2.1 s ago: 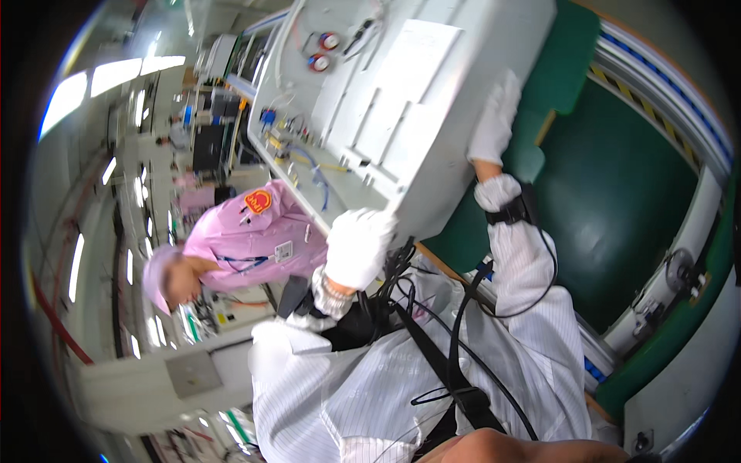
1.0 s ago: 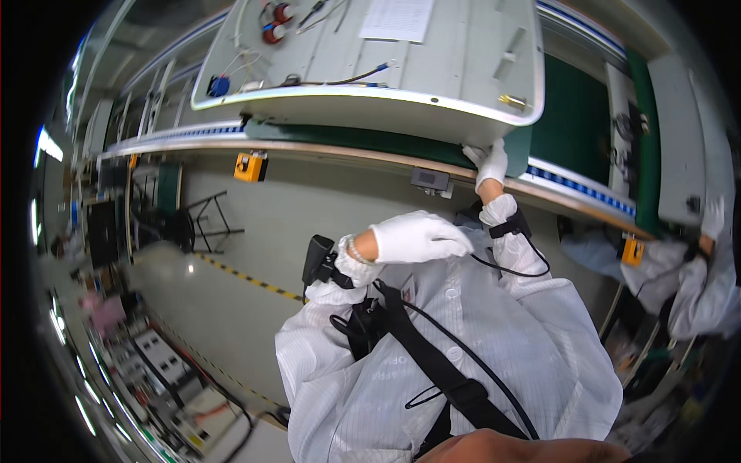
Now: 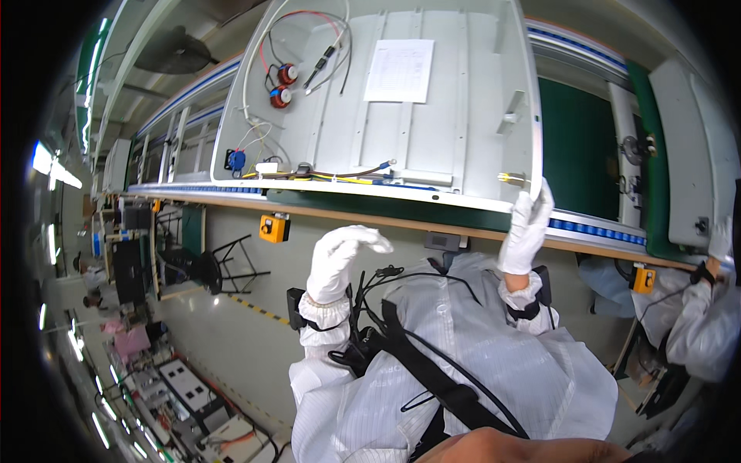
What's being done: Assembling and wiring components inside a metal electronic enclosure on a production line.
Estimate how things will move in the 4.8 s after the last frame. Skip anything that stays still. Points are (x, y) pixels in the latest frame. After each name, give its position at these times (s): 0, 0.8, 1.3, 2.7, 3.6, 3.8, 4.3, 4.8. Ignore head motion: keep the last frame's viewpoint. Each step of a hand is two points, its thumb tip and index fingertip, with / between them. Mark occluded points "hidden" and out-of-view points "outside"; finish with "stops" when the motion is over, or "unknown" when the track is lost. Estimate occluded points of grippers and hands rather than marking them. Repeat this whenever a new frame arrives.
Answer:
grey metal enclosure: (382, 104) (382, 104) (382, 104) (371, 124) (358, 134) (342, 160) stops
white work glove: (526, 229) (548, 208) (566, 197) (454, 158) (413, 131) (408, 150) (314, 261) (322, 245)
left hand: (355, 247)/(377, 243) (324, 266)/(338, 255) (247, 221)/(252, 208) (262, 131)/(258, 126) (233, 137)/(231, 116) (242, 186)/(236, 163) (297, 264)/(298, 249) (313, 242)/(316, 242)
right hand: (519, 195)/(536, 178) (540, 194)/(550, 177) (553, 151)/(564, 135) (419, 124)/(449, 113) (378, 108)/(399, 98) (364, 131)/(387, 109) (300, 257)/(296, 255) (345, 309)/(313, 286)

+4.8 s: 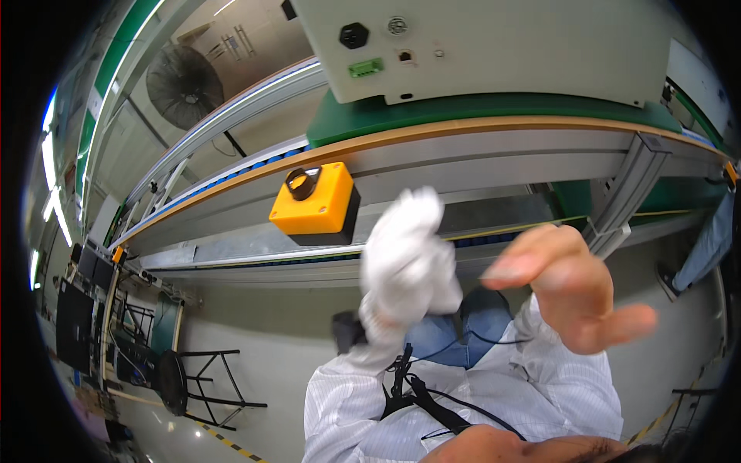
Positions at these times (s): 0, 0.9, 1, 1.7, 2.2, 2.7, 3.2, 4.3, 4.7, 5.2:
white work glove: (426, 272) (475, 184) (475, 185) (477, 187) (478, 184) (476, 182) (471, 184) (455, 192) (426, 214) (416, 226)
left hand: (400, 265)/(407, 267) (483, 176)/(474, 175) (487, 177)/(475, 175) (492, 180)/(478, 174) (487, 177)/(478, 171) (486, 174)/(479, 168) (482, 173)/(475, 173) (465, 170)/(464, 162) (411, 196)/(403, 177) (416, 193)/(397, 203)
right hand: (655, 329)/(510, 312) (408, 96)/(410, 92) (409, 96)/(412, 93) (413, 99)/(416, 94) (405, 92)/(408, 82) (384, 70)/(385, 55) (370, 43)/(368, 18) (464, 34)/(470, 6) (596, 171)/(617, 149) (588, 183)/(615, 161)

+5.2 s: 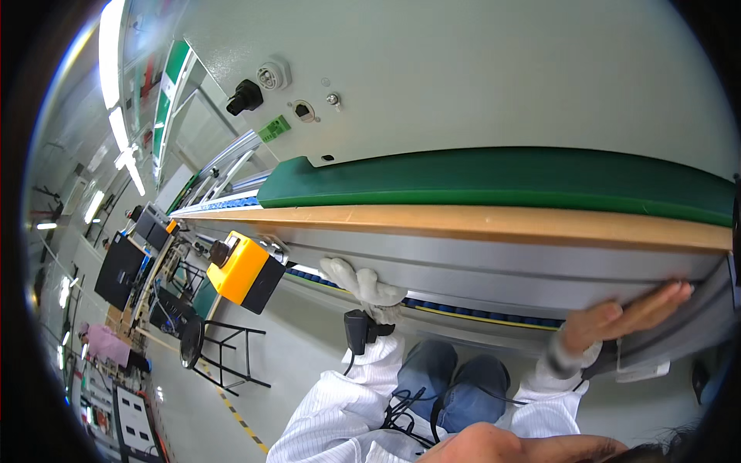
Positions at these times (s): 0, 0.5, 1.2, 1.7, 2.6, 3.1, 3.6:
white work glove: (384, 296) (375, 306) (379, 308) (412, 290) hidden hidden hidden
left hand: (395, 259)/(372, 267) (396, 276)/(371, 275) (398, 277)/(376, 270) (417, 271)/(408, 262) (423, 451)/(450, 431) unknown

